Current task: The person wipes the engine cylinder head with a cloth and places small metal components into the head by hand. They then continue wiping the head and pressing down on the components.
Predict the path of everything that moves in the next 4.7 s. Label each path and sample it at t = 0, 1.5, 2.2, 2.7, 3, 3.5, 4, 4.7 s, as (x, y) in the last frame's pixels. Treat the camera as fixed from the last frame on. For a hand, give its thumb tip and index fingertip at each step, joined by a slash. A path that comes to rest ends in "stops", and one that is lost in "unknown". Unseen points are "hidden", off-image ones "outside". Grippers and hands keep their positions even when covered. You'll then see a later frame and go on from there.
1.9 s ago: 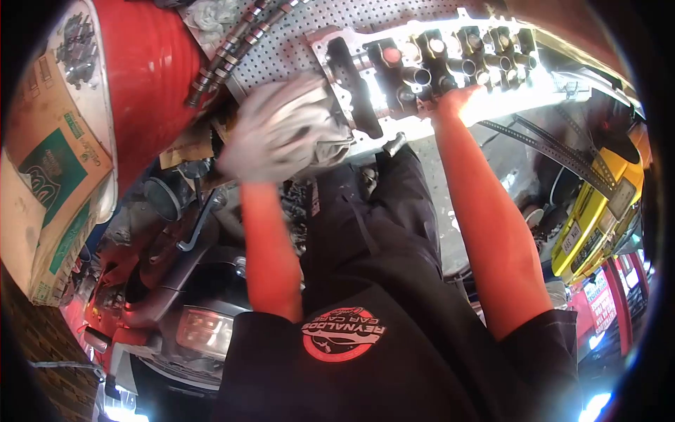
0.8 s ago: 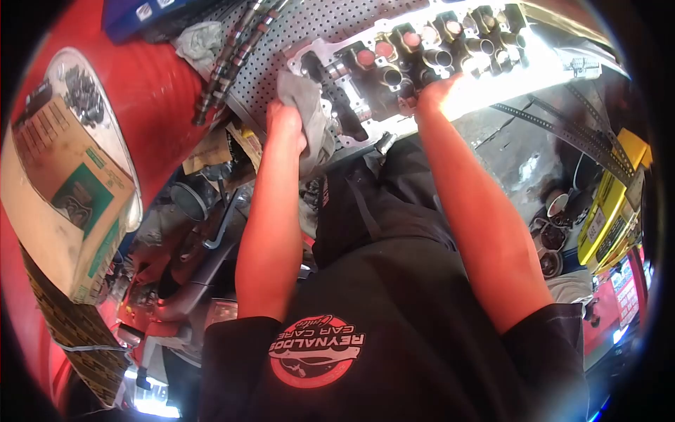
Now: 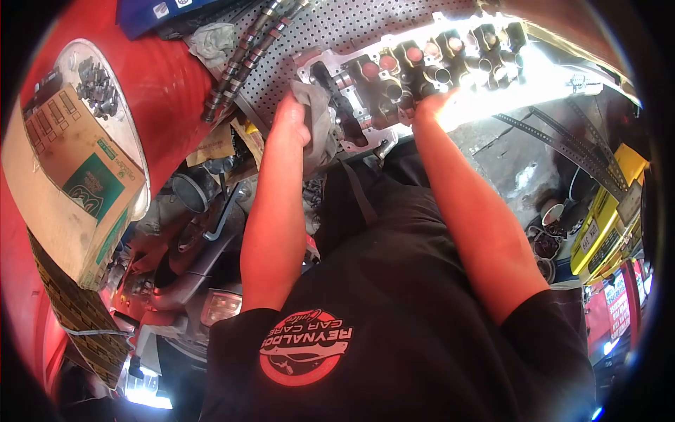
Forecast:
grey cloth rag: (319, 124) (309, 103) (315, 117) (277, 141) (321, 114) (327, 103) (329, 99) (328, 104)
left hand: (305, 81)/(321, 87) (310, 96)/(304, 85) (311, 88)/(303, 79) (257, 135)/(263, 123) (315, 92)/(306, 92) stops
right hand: (453, 89)/(443, 90) (455, 85)/(442, 84) (461, 83)/(438, 79) (457, 79)/(445, 81) (456, 79)/(449, 80) (454, 81)/(439, 79) (446, 79)/(446, 81) (423, 72)/(429, 79)

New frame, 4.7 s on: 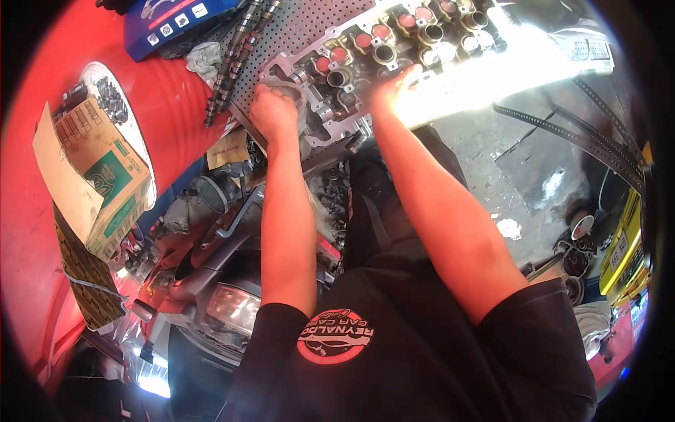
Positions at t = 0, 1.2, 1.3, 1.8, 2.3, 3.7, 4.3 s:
grey cloth rag: (293, 103) (281, 126) (278, 131) (277, 121) (272, 126) (260, 120) (287, 119)
left hand: (276, 91)/(269, 94) (268, 93)/(271, 85) (273, 91)/(272, 87) (273, 96)/(267, 93) (273, 95)/(267, 94) (248, 120)/(241, 110) (285, 104)/(276, 96)
right hand: (393, 60)/(409, 69) (315, 62)/(331, 28) (307, 55)/(334, 29) (301, 45)/(338, 31) (314, 45)/(334, 25) (308, 44)/(336, 30) (309, 45)/(339, 31)

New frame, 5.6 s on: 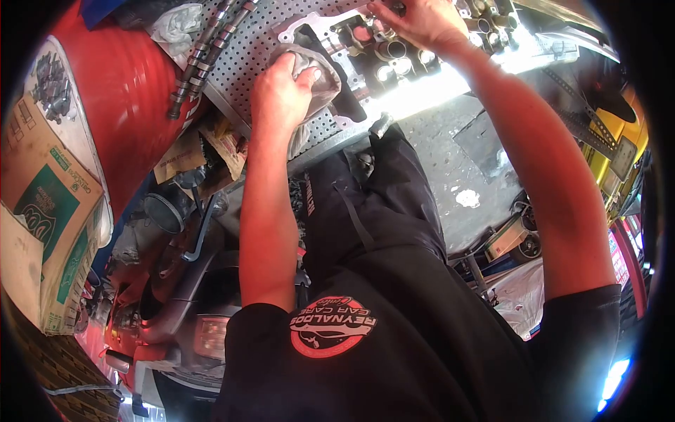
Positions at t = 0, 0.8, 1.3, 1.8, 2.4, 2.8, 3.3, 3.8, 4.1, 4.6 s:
grey cloth rag: (316, 95) (268, 133) (295, 107) (303, 101) (256, 121) (299, 105) (301, 116) (306, 109) (302, 99) (300, 81)
left hand: (312, 68)/(293, 59) (222, 162)/(222, 158) (290, 59)/(277, 59) (300, 59)/(283, 65) (194, 135)/(199, 118) (293, 65)/(277, 65) (299, 57)/(279, 51) (300, 54)/(284, 53) (293, 58)/(283, 54) (295, 61)/(288, 57)

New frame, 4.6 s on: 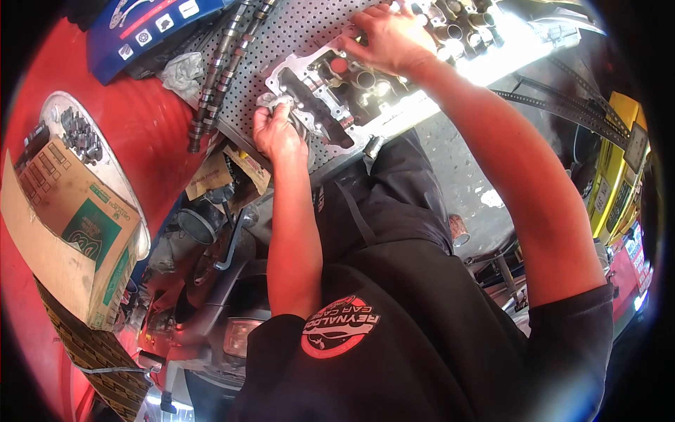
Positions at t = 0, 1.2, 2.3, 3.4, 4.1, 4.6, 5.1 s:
grey cloth rag: (291, 118) (270, 125) (268, 136) (264, 141) (282, 143) (281, 155) (270, 148)
left hand: (284, 101)/(278, 99) (285, 98)/(276, 96) (287, 101)/(280, 97) (285, 105)/(285, 101) (285, 102)/(273, 96) (274, 102)/(272, 99) (263, 183)/(264, 183)
right hand: (342, 41)/(356, 26) (342, 41)/(357, 23) (339, 44)/(356, 22) (339, 46)/(355, 25) (338, 45)/(355, 24) (340, 43)/(359, 25) (327, 73)/(313, 59)

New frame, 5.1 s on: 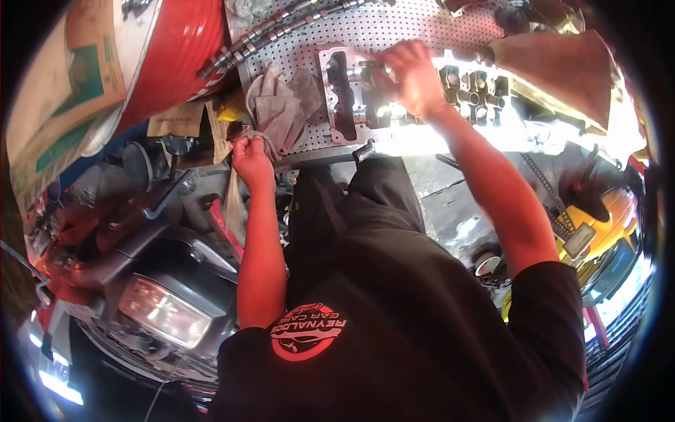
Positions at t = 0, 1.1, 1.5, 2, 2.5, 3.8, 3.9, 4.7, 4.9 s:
grey cloth rag: (280, 109) (270, 121) (271, 119) (271, 109) (265, 129) (312, 108) (306, 101) (294, 97) (292, 96)
left hand: (255, 136)/(254, 137) (246, 152)/(245, 150) (254, 148)/(252, 148) (258, 148)/(261, 147) (249, 159)/(256, 149) (328, 92)/(317, 97) (327, 103)/(318, 107) (338, 89)/(318, 85) (342, 89)/(321, 85)
right hand: (378, 74)/(375, 58) (332, 75)/(324, 65) (330, 79)/(328, 69) (265, 141)/(263, 132) (258, 170)/(261, 151) (447, 106)/(435, 108) (450, 108)/(438, 110) (447, 113)/(434, 114) (446, 114)/(432, 113)

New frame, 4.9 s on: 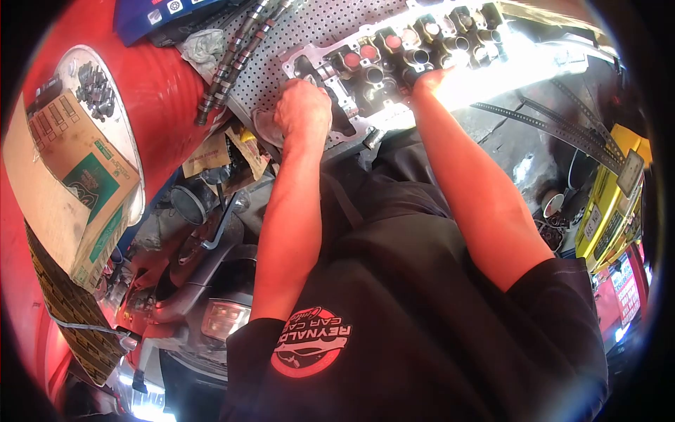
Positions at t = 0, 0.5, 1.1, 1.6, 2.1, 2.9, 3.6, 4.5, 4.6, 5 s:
grey cloth rag: (274, 118) (263, 144) (292, 135) (281, 123) (279, 111) (287, 123) (288, 144) (279, 132) stops
left hand: (318, 91)/(297, 94) (221, 167)/(216, 161) (307, 94)/(307, 91) (258, 129)/(254, 121) (277, 115)/(273, 109) (302, 129)/(298, 129) (292, 157)/(291, 153) (328, 123)/(327, 122) stops
right hand: (446, 65)/(434, 68) (441, 69)/(424, 69) (448, 66)/(436, 72) (446, 62)/(436, 68) (447, 58)/(441, 61) (445, 51)/(441, 53) (368, 127)/(372, 120) (412, 147)/(414, 139) (433, 150)/(435, 143) (453, 158)/(453, 154)

